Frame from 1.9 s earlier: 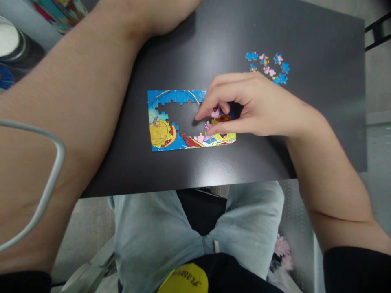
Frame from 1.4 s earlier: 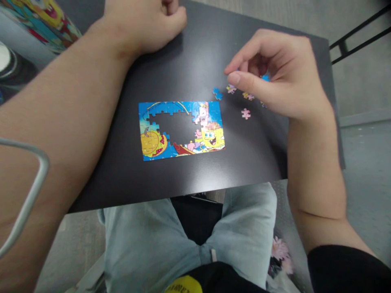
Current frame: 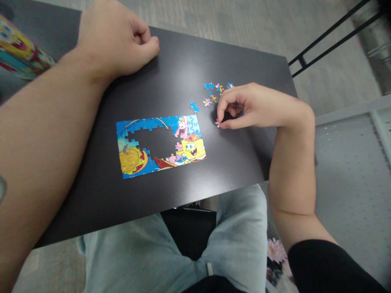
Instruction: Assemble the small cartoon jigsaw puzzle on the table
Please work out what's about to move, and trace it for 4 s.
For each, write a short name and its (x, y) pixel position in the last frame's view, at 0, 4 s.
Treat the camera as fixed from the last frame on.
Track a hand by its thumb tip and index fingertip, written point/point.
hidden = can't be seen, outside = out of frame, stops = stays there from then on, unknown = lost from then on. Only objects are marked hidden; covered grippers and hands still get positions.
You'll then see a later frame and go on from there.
plain pink puzzle piece: (219, 124) (176, 139)
right hand: (218, 133)/(220, 126) (164, 150)/(175, 133)

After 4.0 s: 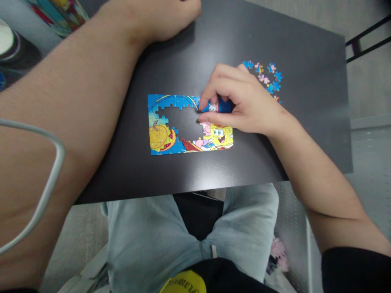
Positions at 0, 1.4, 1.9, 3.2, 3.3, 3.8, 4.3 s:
pink puzzle piece with thin lines: (264, 79) (264, 79) (264, 79) (264, 79) (264, 79) (257, 81) (257, 85)
right hand: (192, 129)/(203, 114) (215, 109)/(211, 103) (268, 55)/(275, 59) (273, 62)/(272, 59) (272, 66)/(271, 63) (256, 88)/(259, 85) (249, 97)/(259, 86)

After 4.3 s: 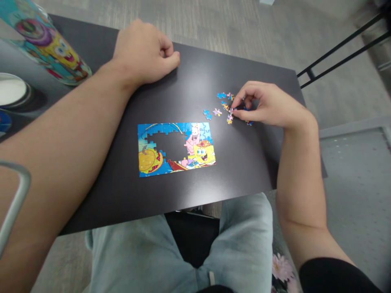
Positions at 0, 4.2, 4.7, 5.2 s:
pink puzzle piece with thin lines: (232, 111) (184, 147) stops
right hand: (227, 120)/(234, 111) (182, 141)/(194, 137) (221, 85)/(232, 92) (229, 83)/(236, 87)

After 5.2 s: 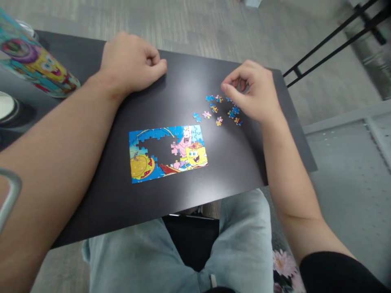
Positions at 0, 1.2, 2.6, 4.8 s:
pale pink and yellow puzzle piece: (207, 115) (207, 115) (204, 123) (173, 147)
left hand: (163, 62)/(159, 71) (163, 64)/(153, 75) (165, 60)/(158, 67) (164, 65)/(169, 77)
right hand: (216, 87)/(223, 90) (217, 104)/(218, 102) (201, 133)/(203, 125) (167, 152)/(172, 145)

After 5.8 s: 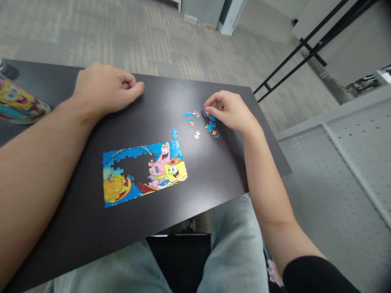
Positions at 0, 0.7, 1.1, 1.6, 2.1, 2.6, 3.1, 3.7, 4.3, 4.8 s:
blue puzzle piece with a pink patch: (206, 114) (204, 116) (181, 128) (148, 161) (150, 159) stops
left hand: (142, 87)/(132, 96) (142, 85)/(133, 95) (145, 86)/(141, 90) (147, 86)/(140, 88) (145, 86)/(141, 90) (145, 86)/(140, 88) (142, 86)/(139, 88) (145, 89)/(137, 96) (148, 88)/(147, 95) (143, 88)/(140, 90)
right hand: (208, 110)/(205, 110) (201, 121)/(205, 117) (176, 138)/(186, 127) (151, 165)/(156, 159) (155, 161)/(154, 159) (152, 160)/(153, 160) (172, 112)/(184, 113) (192, 127)/(195, 118) (194, 131)/(194, 126) (190, 138)/(192, 128)

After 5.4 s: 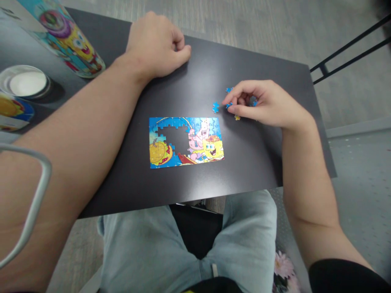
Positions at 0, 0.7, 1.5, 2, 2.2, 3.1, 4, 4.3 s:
blue and orange puzzle piece: (229, 107) (224, 116) stops
pink and golden yellow puzzle piece: (237, 117) (237, 117) (237, 114) (230, 117) (227, 120) (188, 154) (185, 149) (185, 149)
right hand: (222, 118)/(223, 109) (215, 118)/(223, 110) (232, 122)/(242, 112) (230, 129)/(236, 117) (225, 133)/(231, 121) (184, 159)/(188, 157) (171, 143)/(176, 119) (218, 100)/(226, 83)

